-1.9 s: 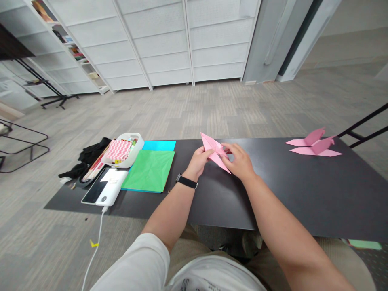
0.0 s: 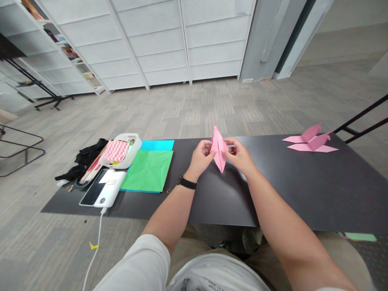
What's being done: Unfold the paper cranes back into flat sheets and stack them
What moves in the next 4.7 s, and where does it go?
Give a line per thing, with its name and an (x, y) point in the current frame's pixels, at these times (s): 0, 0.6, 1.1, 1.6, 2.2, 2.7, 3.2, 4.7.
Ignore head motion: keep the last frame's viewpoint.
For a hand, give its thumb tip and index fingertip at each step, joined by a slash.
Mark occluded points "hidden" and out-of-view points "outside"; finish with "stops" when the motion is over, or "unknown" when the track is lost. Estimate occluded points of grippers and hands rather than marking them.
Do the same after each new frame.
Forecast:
pink origami paper: (219, 149) (220, 150) (219, 149) (219, 148) (212, 144) (220, 141) (221, 143) (215, 148)
left hand: (216, 152)/(212, 146) (219, 151)/(216, 149) (217, 148)/(215, 145) (218, 152)/(217, 142) (207, 141)/(211, 143) (203, 139)/(206, 140) (206, 145)/(206, 146) (200, 144)/(202, 143)
right hand: (222, 152)/(223, 141) (223, 151)/(224, 145) (226, 152)/(223, 153) (223, 150)/(225, 148) (227, 147)/(224, 144) (230, 145)/(229, 148) (236, 141)/(235, 145) (229, 148)/(230, 142)

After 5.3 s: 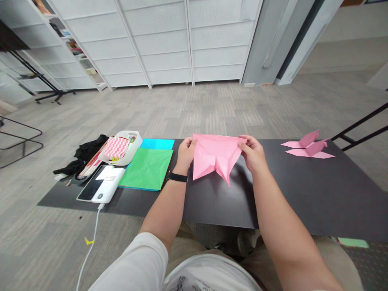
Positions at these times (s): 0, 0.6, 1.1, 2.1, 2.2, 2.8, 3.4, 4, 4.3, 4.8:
pink origami paper: (216, 156) (216, 155) (214, 153) (227, 147) (229, 150) (229, 153) (219, 179) (219, 177) (219, 176) (219, 171)
left hand: (197, 138)/(197, 143) (197, 139)/(196, 140) (195, 138)/(194, 138) (211, 155)/(207, 149) (209, 156)/(206, 150) (202, 147)/(200, 144) (217, 178)/(221, 165) (219, 181)/(221, 168) (217, 179)/(219, 166) (215, 174)/(215, 159)
right hand: (237, 143)/(239, 137) (236, 144)/(239, 139) (228, 154)/(228, 149) (242, 144)/(244, 143) (242, 145)/(244, 145) (252, 149)/(252, 144) (243, 183)/(233, 182) (222, 181)/(219, 166) (232, 173)/(229, 160) (227, 172)/(226, 157)

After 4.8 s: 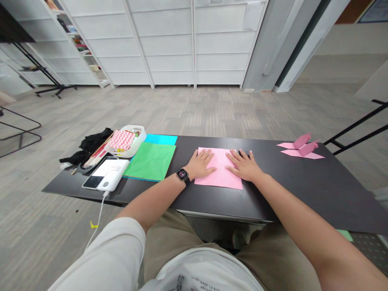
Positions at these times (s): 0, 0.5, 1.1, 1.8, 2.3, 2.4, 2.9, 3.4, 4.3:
left hand: (215, 168)/(215, 155) (207, 172)/(211, 159) (198, 182)/(201, 166) (196, 182)/(203, 170) (222, 181)/(227, 166) (222, 181)/(227, 165) (223, 186)/(228, 166) (226, 185)/(228, 164) (231, 192)/(233, 171)

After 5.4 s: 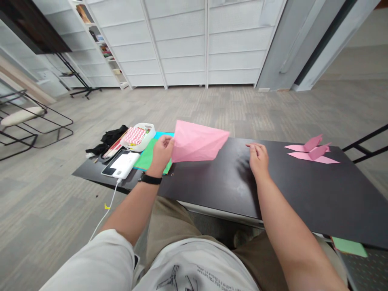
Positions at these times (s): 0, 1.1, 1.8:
pink origami paper: (198, 141) (166, 160) (159, 155)
left hand: (175, 140)/(174, 141) (168, 168)/(170, 157) (167, 161)/(163, 152)
right hand: (253, 146)/(246, 146) (241, 152)/(239, 153) (241, 151)/(239, 151)

